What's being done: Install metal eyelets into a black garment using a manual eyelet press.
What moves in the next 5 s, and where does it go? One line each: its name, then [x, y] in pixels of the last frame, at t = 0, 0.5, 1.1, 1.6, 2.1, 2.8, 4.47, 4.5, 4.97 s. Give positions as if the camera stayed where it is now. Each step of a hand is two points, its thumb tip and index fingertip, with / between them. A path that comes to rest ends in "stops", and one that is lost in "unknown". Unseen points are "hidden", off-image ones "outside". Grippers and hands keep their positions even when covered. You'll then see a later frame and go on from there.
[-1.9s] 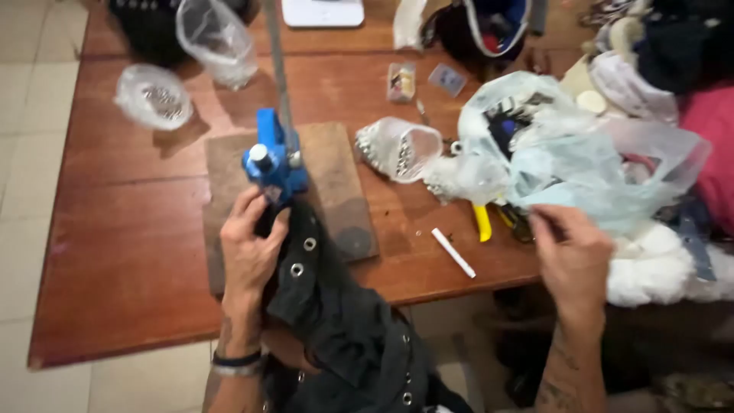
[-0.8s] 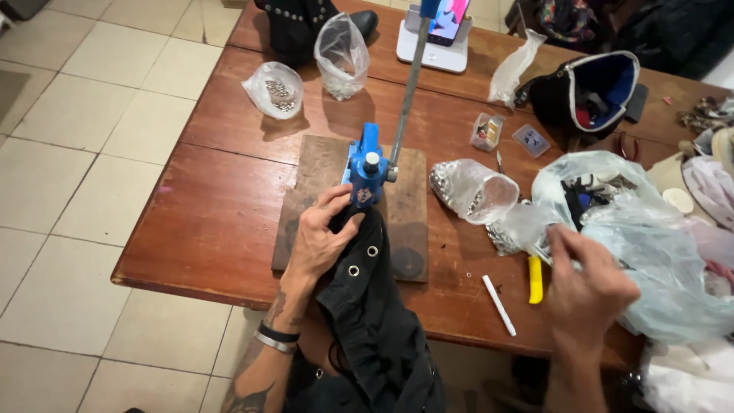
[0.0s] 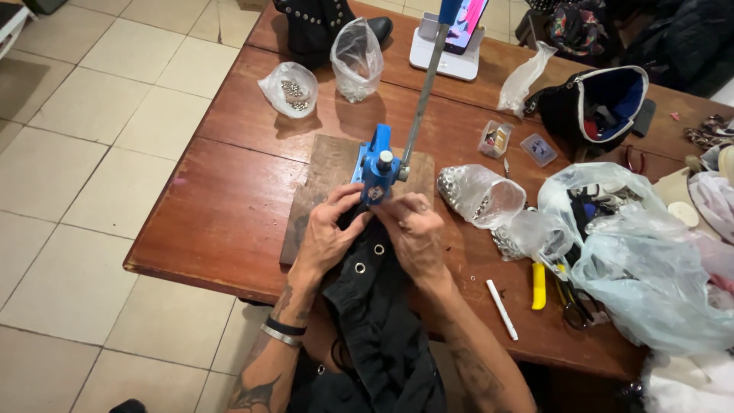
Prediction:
black garment with eyelets: [376, 319] [375, 316] [375, 314] [370, 316] [369, 320] [366, 316] [376, 365] [376, 365] [374, 273]
metal press lever with blue grip: [431, 73] [431, 73] [431, 73] [431, 73] [431, 73] [431, 73] [463, 225] [452, 248] [408, 262]
left hand: [368, 216]/[369, 193] [367, 215]/[369, 194] [364, 216]/[369, 193] [365, 215]/[366, 194] [363, 216]/[367, 193] [366, 219]/[369, 193] [570, 223]/[528, 258] [555, 245]/[515, 280] [412, 361]/[388, 354]

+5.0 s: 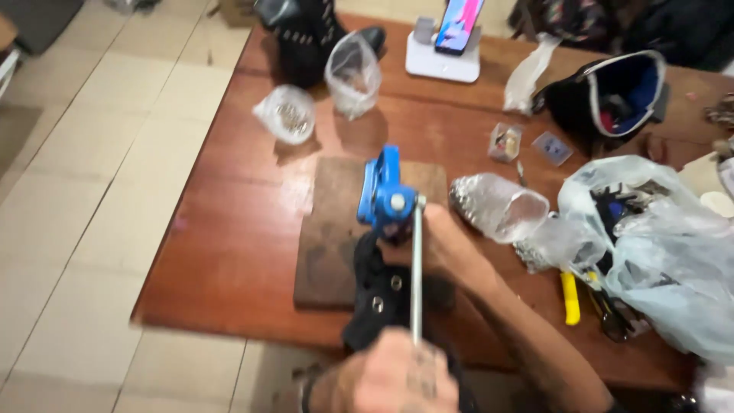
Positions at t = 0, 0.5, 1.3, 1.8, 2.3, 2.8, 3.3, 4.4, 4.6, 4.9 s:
black garment with eyelets: [381, 307] [374, 310] [396, 348] [404, 346] outside outside outside outside outside outside
metal press lever with blue grip: [417, 304] [403, 311] [445, 99] [437, 140] stops
small metal eyelet washer: hidden hidden [376, 227] [383, 238] [464, 344] hidden hidden hidden hidden hidden
left hand: outside outside [435, 1]/[456, 17] [354, 246]/[359, 247] [430, 386]/[414, 365] outside outside outside/[413, 405] [398, 409]/[409, 411] outside/[418, 410]
right hand: [381, 245]/[387, 227] [374, 247]/[382, 234] [395, 232]/[391, 237] [402, 227]/[403, 224] [473, 351]/[480, 340] outside [454, 410]/outside outside/[432, 407] [431, 411]/[424, 404] [435, 402]/[425, 406]

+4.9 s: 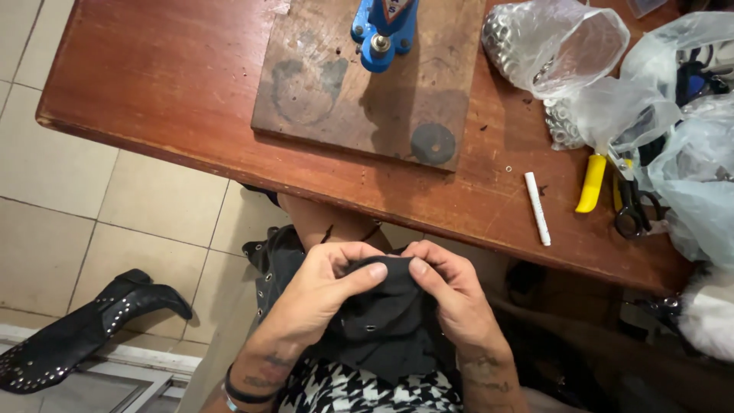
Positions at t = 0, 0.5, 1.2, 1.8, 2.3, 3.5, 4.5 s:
black garment with eyelets: [378, 319] [386, 318] [394, 302] [385, 313] [376, 321] [368, 242] [377, 208]
left hand: [380, 269]/[394, 269] [376, 260]/[393, 263] [370, 255]/[382, 249] [361, 263]/[376, 256] [351, 282]/[370, 277] [371, 137]/[383, 143] [375, 53]/[369, 76]
right hand: [414, 265]/[403, 268] [410, 256]/[398, 262] [547, 50]/[545, 51] [568, 62]/[580, 44] [385, 73]/[395, 65] [401, 131]/[389, 136] [408, 63]/[405, 60]

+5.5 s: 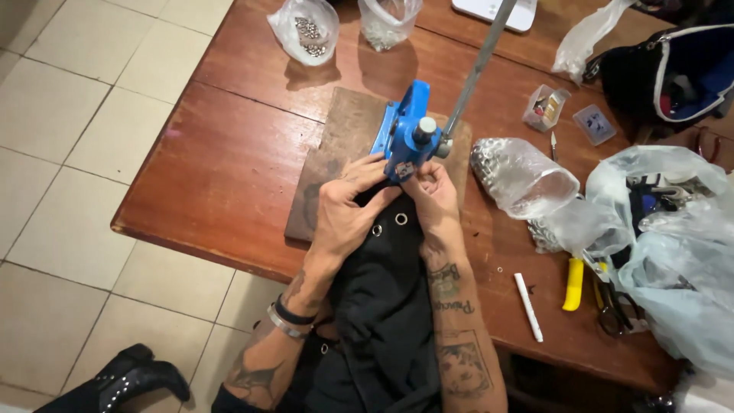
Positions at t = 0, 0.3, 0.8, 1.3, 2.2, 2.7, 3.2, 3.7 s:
black garment with eyelets: [384, 304] [381, 301] [395, 309] [406, 316] [376, 315] stops
right hand: [407, 177]/[416, 171] [411, 178]/[420, 172] [657, 245]/[669, 238] [577, 223]/[565, 210] [399, 193]/[400, 186] [396, 195]/[396, 184] [388, 194]/[389, 180] [384, 192]/[386, 179]

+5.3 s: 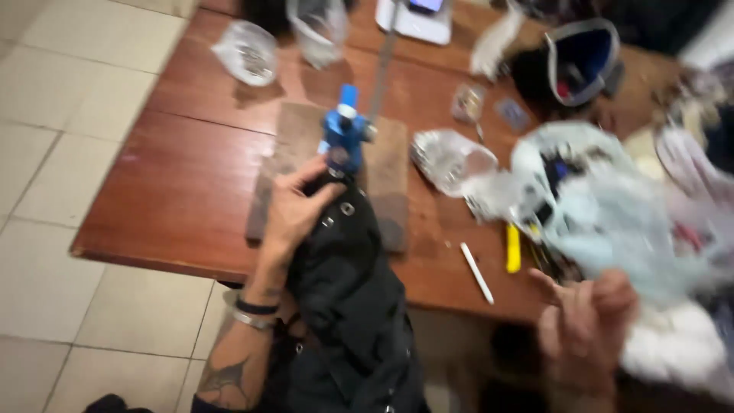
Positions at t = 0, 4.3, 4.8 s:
right hand: [636, 285]/[621, 302] outside/[457, 362] outside

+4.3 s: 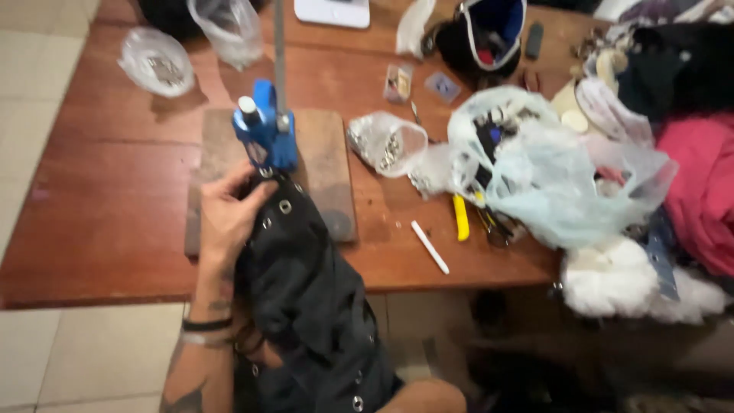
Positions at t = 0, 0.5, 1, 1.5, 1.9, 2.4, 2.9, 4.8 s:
black garment with eyelets: [307, 298] [298, 300] [293, 300] [295, 298] [276, 282] [279, 267] [307, 296] [317, 305]
metal press lever with blue grip: [279, 34] [279, 34] [293, 21] [222, 170] [275, 212] [326, 239] [301, 12] [297, 13]
left hand: [272, 185]/[269, 166] [273, 193]/[265, 165] [272, 195]/[263, 170] [272, 193]/[263, 169] [275, 197]/[266, 173] [277, 197]/[272, 171] [278, 196]/[268, 171] [272, 189]/[264, 194]
right hand: outside/[409, 346] outside outside [179, 134]/[192, 51] [204, 313]/[218, 253] [275, 313]/[284, 317] outside outside/[455, 344]

